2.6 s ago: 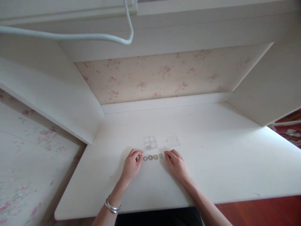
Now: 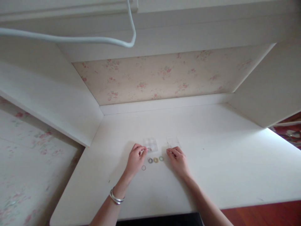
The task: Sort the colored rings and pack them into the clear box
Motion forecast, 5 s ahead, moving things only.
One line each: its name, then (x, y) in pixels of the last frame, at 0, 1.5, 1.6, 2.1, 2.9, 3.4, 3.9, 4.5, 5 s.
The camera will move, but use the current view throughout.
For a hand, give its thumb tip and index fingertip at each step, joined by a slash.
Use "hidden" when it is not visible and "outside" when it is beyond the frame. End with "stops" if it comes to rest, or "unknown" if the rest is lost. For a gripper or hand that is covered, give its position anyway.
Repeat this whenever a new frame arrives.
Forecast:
pink ring: (143, 168) (140, 169) (140, 169) (147, 149) hidden hidden hidden hidden hidden
blue ring: hidden hidden hidden hidden (150, 161) (152, 160) (154, 149) hidden hidden
left hand: (147, 149)/(147, 150) (137, 155)/(140, 156) (137, 155)/(140, 156) (137, 157)/(141, 157) (151, 165)/(153, 163) (152, 161)/(154, 162) (152, 150)/(155, 149) (143, 161)/(146, 160) (142, 162)/(146, 162)
right hand: (169, 151)/(166, 152) (143, 171)/(144, 173) (143, 170)/(143, 172) (149, 149)/(149, 150) (168, 154)/(166, 154) (169, 154)/(166, 155) (170, 155)/(167, 156) (152, 165)/(150, 166) (151, 164)/(150, 165)

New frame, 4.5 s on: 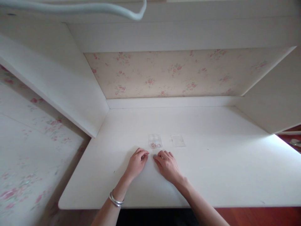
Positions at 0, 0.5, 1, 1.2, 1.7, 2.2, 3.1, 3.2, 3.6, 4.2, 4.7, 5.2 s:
purple ring: (155, 156) (154, 155) (158, 148) (158, 145) hidden hidden hidden hidden hidden hidden hidden hidden
purple ring: hidden hidden hidden hidden hidden (156, 156) (157, 145) hidden hidden hidden hidden hidden
purple ring: hidden hidden hidden hidden hidden hidden (157, 157) (157, 157) (155, 158) (160, 144) hidden hidden
left hand: (148, 155)/(151, 154) (147, 156)/(150, 156) (148, 156)/(151, 157) (148, 156)/(151, 157) (152, 155)/(153, 157) (155, 156)/(155, 158) (155, 143)/(156, 144) (151, 146)/(152, 147) (148, 154)/(150, 156) (154, 157)/(157, 157) (153, 156)/(155, 159) (156, 157)/(156, 159)
right hand: (157, 159)/(155, 160) (156, 158)/(155, 160) (161, 150)/(159, 150) (161, 145)/(159, 146) (170, 152)/(167, 152) (172, 152)/(169, 152) (169, 157)/(166, 157) (165, 160)/(162, 160) (157, 160)/(155, 163) (162, 145)/(160, 145) (167, 147)/(166, 148) (170, 150)/(168, 151)

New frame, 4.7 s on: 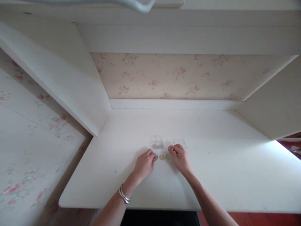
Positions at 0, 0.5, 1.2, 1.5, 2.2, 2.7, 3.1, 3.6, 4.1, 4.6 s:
blue ring: (157, 157) (158, 158) (161, 146) (162, 145) hidden hidden hidden hidden hidden hidden
blue ring: hidden hidden (159, 158) (159, 158) (157, 158) (162, 152) (162, 145) hidden hidden hidden
yellow ring: hidden hidden hidden hidden hidden hidden hidden (162, 157) (164, 157) (158, 143)
left hand: (156, 157)/(158, 160) (159, 158)/(158, 160) (162, 146)/(162, 148) (163, 145)/(164, 146) (149, 154)/(150, 156) (149, 156)/(150, 158) (149, 156)/(150, 159) (159, 162)/(161, 162) (164, 159)/(167, 160) (157, 144)/(157, 143)
right hand: (170, 148)/(168, 150) (172, 152)/(170, 153) (174, 152)/(171, 152) (174, 152)/(171, 152) (159, 159)/(159, 163) (163, 153)/(161, 154) (164, 145)/(162, 146) (175, 150)/(172, 150) (176, 150)/(172, 150) (167, 161)/(163, 159)

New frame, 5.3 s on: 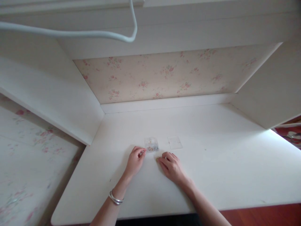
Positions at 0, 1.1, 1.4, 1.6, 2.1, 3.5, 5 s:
left hand: (145, 151)/(147, 150) (149, 159)/(152, 158) (157, 164)/(159, 162) (157, 162)/(159, 163) (157, 160)/(158, 162) (144, 154)/(145, 155) (147, 159)/(150, 160)
right hand: (162, 161)/(158, 161) (169, 146)/(167, 146) (171, 148)/(168, 148) (171, 148)/(169, 148) (172, 148)/(169, 148) (160, 163)/(158, 163) (166, 149)/(165, 150)

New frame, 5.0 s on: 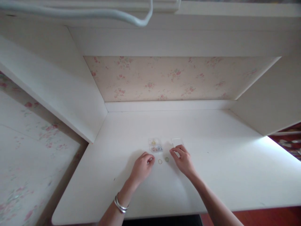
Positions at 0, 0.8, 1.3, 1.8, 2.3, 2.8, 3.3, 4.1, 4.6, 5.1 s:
yellow ring: (160, 161) (161, 157) (154, 142) hidden hidden hidden hidden hidden hidden hidden
green ring: (167, 159) (167, 159) (167, 159) (167, 159) (162, 144) hidden hidden hidden hidden hidden
green ring: hidden hidden hidden hidden (166, 159) (166, 159) (166, 159) (164, 150) (157, 142) hidden
left hand: (154, 159)/(156, 161) (160, 157)/(161, 159) (153, 141)/(154, 142) (151, 150)/(152, 151) (151, 152)/(153, 154) (151, 154)/(153, 156) (164, 162)/(165, 162) (166, 151)/(167, 152) (158, 142)/(158, 142) (149, 150)/(150, 150)
right hand: (172, 150)/(170, 152) (174, 157)/(170, 158) (174, 158)/(170, 158) (170, 161)/(167, 162) (163, 145)/(161, 145) (169, 145)/(167, 147) (175, 154)/(172, 156) (178, 153)/(174, 155) (176, 157)/(172, 157) (172, 161)/(167, 162)

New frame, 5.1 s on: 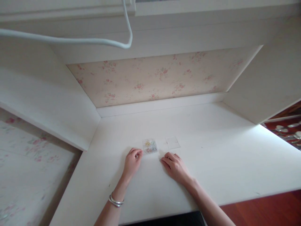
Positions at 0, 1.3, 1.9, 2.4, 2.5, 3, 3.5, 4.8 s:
clear plastic lid: (173, 143) hidden (173, 143) (170, 139) (165, 142) (151, 145) (151, 148) (150, 150)
left hand: (142, 152)/(143, 152) (140, 154)/(143, 156) (143, 157)/(145, 152) (142, 157)/(145, 154) (142, 157)/(145, 153) (148, 159)/(142, 145) (151, 157)/(145, 142) (148, 159)/(145, 143)
right hand: (164, 161)/(161, 162) (161, 142)/(160, 141) (170, 146)/(169, 141) (175, 139)/(173, 140) (170, 140)/(169, 141) (159, 142)/(157, 142) (157, 147)/(155, 147) (149, 156)/(153, 144)

